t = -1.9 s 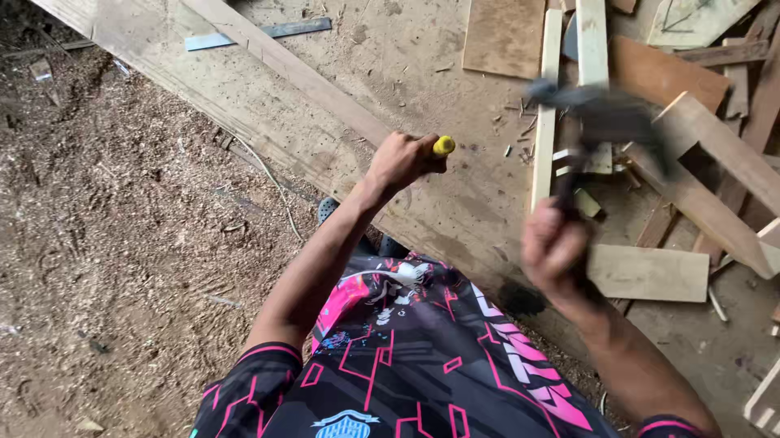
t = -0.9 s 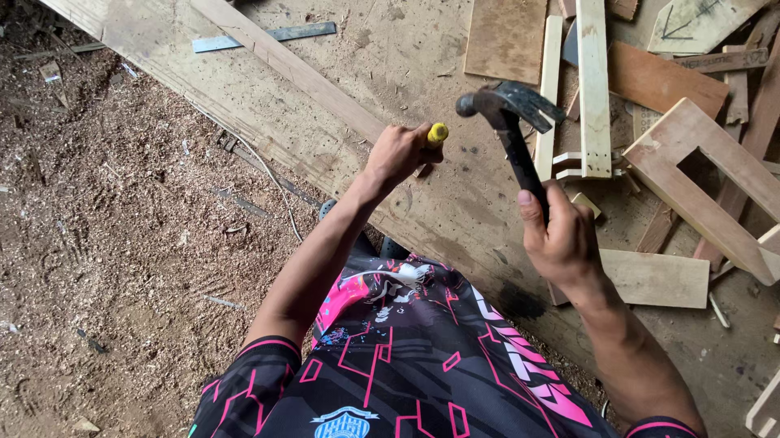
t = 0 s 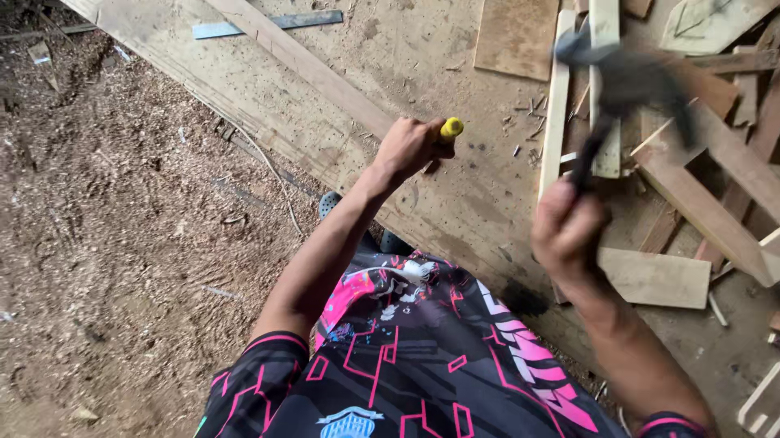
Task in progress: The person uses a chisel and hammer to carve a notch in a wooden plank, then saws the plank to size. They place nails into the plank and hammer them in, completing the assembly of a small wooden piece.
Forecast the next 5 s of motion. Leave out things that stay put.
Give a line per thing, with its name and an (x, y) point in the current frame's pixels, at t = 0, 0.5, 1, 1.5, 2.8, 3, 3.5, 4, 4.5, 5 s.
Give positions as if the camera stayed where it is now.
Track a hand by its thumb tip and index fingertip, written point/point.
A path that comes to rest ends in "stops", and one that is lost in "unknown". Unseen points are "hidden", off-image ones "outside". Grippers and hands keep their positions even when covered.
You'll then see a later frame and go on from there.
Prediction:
black claw hammer: (597, 140) (526, 153) (528, 157) (515, 158) (511, 161) (579, 136) (578, 151) (547, 161) (516, 161) (514, 173)
right hand: (523, 186)/(531, 197) (524, 191)/(527, 201) (523, 190)/(525, 206) (515, 191)/(519, 207) (524, 192)/(538, 206) (565, 187)/(566, 204) (547, 197)/(546, 207) (548, 196)/(563, 212) (523, 193)/(533, 208) (524, 204)/(534, 207)

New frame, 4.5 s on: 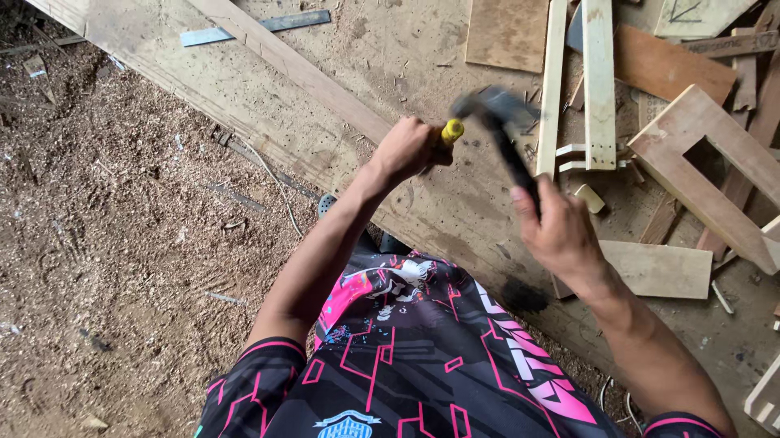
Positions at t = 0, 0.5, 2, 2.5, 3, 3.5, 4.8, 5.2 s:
black claw hammer: (512, 158) (510, 171) (523, 154) (517, 143) (503, 152) (515, 138) (477, 146) (487, 147)
yellow-handled chisel: (447, 135) (446, 144) (418, 123) (421, 131) (423, 135) (422, 115) stops
left hand: (449, 149)/(435, 154) (442, 154)/(434, 149) (431, 134)/(419, 124) (432, 145)/(421, 129) (435, 150)/(426, 133) (432, 130)/(424, 119) stops
right hand: (520, 190)/(530, 205) (521, 201)/(531, 204) (518, 185)/(516, 201) (513, 176)/(521, 196) (515, 185)/(524, 194) (517, 177)/(531, 190) (491, 177)/(498, 187) (490, 176)/(497, 185)

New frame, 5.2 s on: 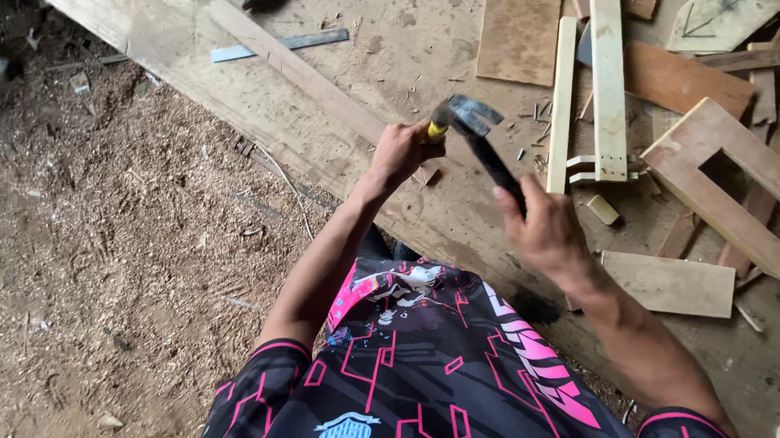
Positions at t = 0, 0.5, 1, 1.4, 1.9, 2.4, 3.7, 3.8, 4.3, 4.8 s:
black claw hammer: (492, 162) (506, 143) (662, 222) (757, 329) (490, 167) (483, 154) (475, 158) (474, 159) (488, 158) (478, 164)
yellow-handled chisel: (433, 134) (418, 124) (398, 117) (417, 131) (418, 141) (418, 143) (389, 126) (400, 139) (408, 129) (423, 137)
left hand: (441, 147)/(432, 133) (431, 130)/(426, 121) (408, 117)/(398, 119) (426, 130)/(416, 130) (430, 150)/(421, 144) (430, 153)/(422, 139) (399, 118)/(397, 128) (412, 130)/(405, 136) (423, 127)/(409, 131) (439, 137)/(419, 136)
right hand: (496, 191)/(504, 199) (505, 174)/(513, 190) (586, 379)/(547, 285) (625, 385)/(573, 408) (483, 204)/(480, 221) (487, 194)/(497, 208) (477, 193)/(487, 215) (478, 193)/(488, 215) (488, 194)/(496, 213) (479, 197)/(486, 216)

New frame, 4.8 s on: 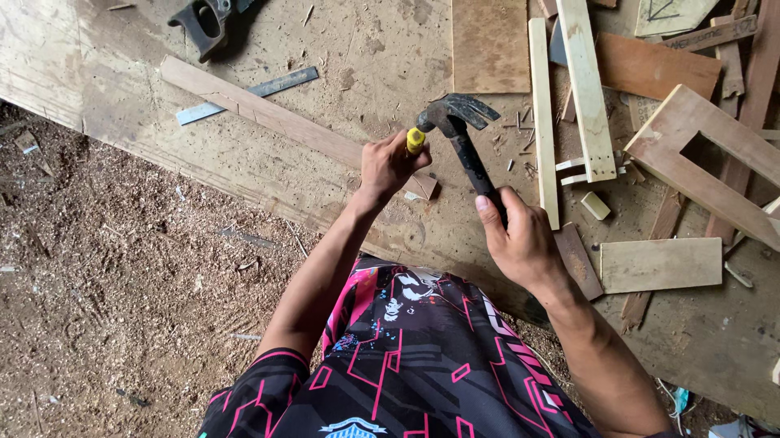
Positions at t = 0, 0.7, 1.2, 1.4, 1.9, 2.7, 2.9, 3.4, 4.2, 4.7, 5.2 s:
black claw hammer: (474, 168) (541, 160) (542, 164) (506, 162) (489, 178) (518, 173) (518, 171) (531, 156) (521, 146) (562, 148) (575, 132)
yellow-handled chisel: (413, 146) (426, 144) (425, 146) (426, 146) (417, 131) (422, 124) (423, 125) (427, 135) (428, 126) (422, 130) (430, 125)
left hand: (430, 144)/(410, 146) (442, 154)/(421, 144) (438, 156)/(419, 144) (438, 157)/(423, 139) (434, 142)/(422, 126) (438, 133)/(420, 124) (439, 137)/(419, 125) (444, 148)/(422, 132) (441, 145)/(423, 126) (438, 137)/(421, 127) (439, 135)/(423, 127)
right hand: (480, 201)/(490, 218) (530, 208)/(533, 219) (505, 201)/(511, 217) (505, 203)/(516, 209) (497, 208)/(507, 222) (507, 203)/(509, 222) (503, 203)/(509, 224) (507, 193)/(509, 206) (508, 190)/(510, 201) (527, 189)/(528, 205) (525, 181)/(524, 185)

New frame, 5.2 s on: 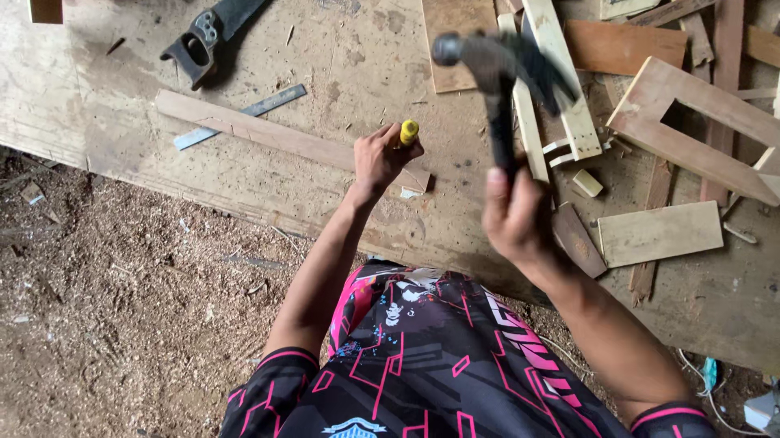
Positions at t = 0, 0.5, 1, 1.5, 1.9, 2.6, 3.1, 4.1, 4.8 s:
black claw hammer: (501, 128) (482, 144) (514, 179) (502, 218) (499, 217) (464, 224) stops
yellow-handled chisel: (407, 136) (404, 141) (347, 122) (425, 158) (442, 172) (442, 183) (411, 190) (422, 191) (383, 186)
long narrow reddish wooden plank: (291, 140) (291, 140) (291, 140) (291, 140) (291, 140) (291, 140) (286, 160) (309, 162) (304, 164)
left hand: (417, 144)/(400, 139) (416, 140)/(402, 136) (341, 105)/(345, 109) (401, 149)/(414, 154) (414, 173)/(434, 183) (364, 187)/(362, 152) (331, 177)/(343, 165) (357, 173)/(363, 156) (355, 175)/(358, 151)
right hand: (495, 177)/(498, 182) (482, 186)/(489, 184) (513, 203)/(510, 218) (500, 220)/(495, 239) (494, 220)/(491, 243) (424, 175)/(426, 198) (401, 196)/(408, 203) (408, 207)/(422, 194) (386, 202)/(398, 186)

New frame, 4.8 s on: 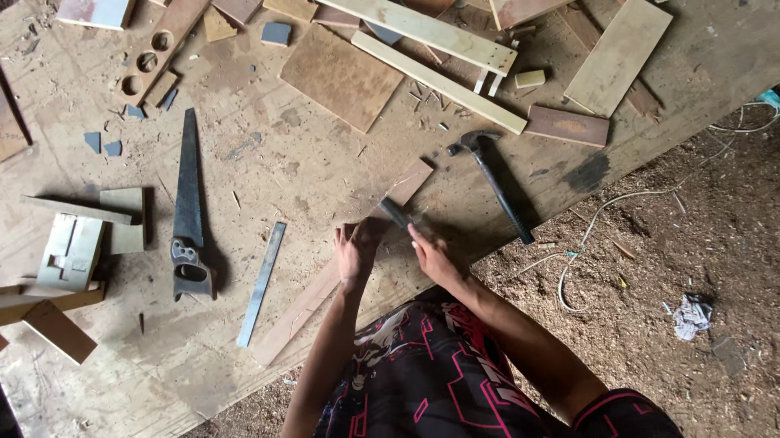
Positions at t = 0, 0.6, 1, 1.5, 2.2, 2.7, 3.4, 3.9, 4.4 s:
yellow-handled chisel: (407, 225) (423, 214) (408, 227) (406, 233) (399, 213) (405, 217) (412, 209) (415, 200) (403, 201)
long narrow reddish wooden plank: (340, 264) (342, 265) (345, 263) (353, 268) (358, 260) (356, 268) (362, 268) (358, 270) (366, 256)
right hand: (420, 235)/(418, 215) (419, 245)/(422, 224) (407, 241)/(411, 218) (411, 261)/(412, 235) (405, 245)/(411, 221) (404, 231)/(413, 205) (410, 226)/(418, 203) (412, 221)/(420, 199) (405, 227)/(408, 201)

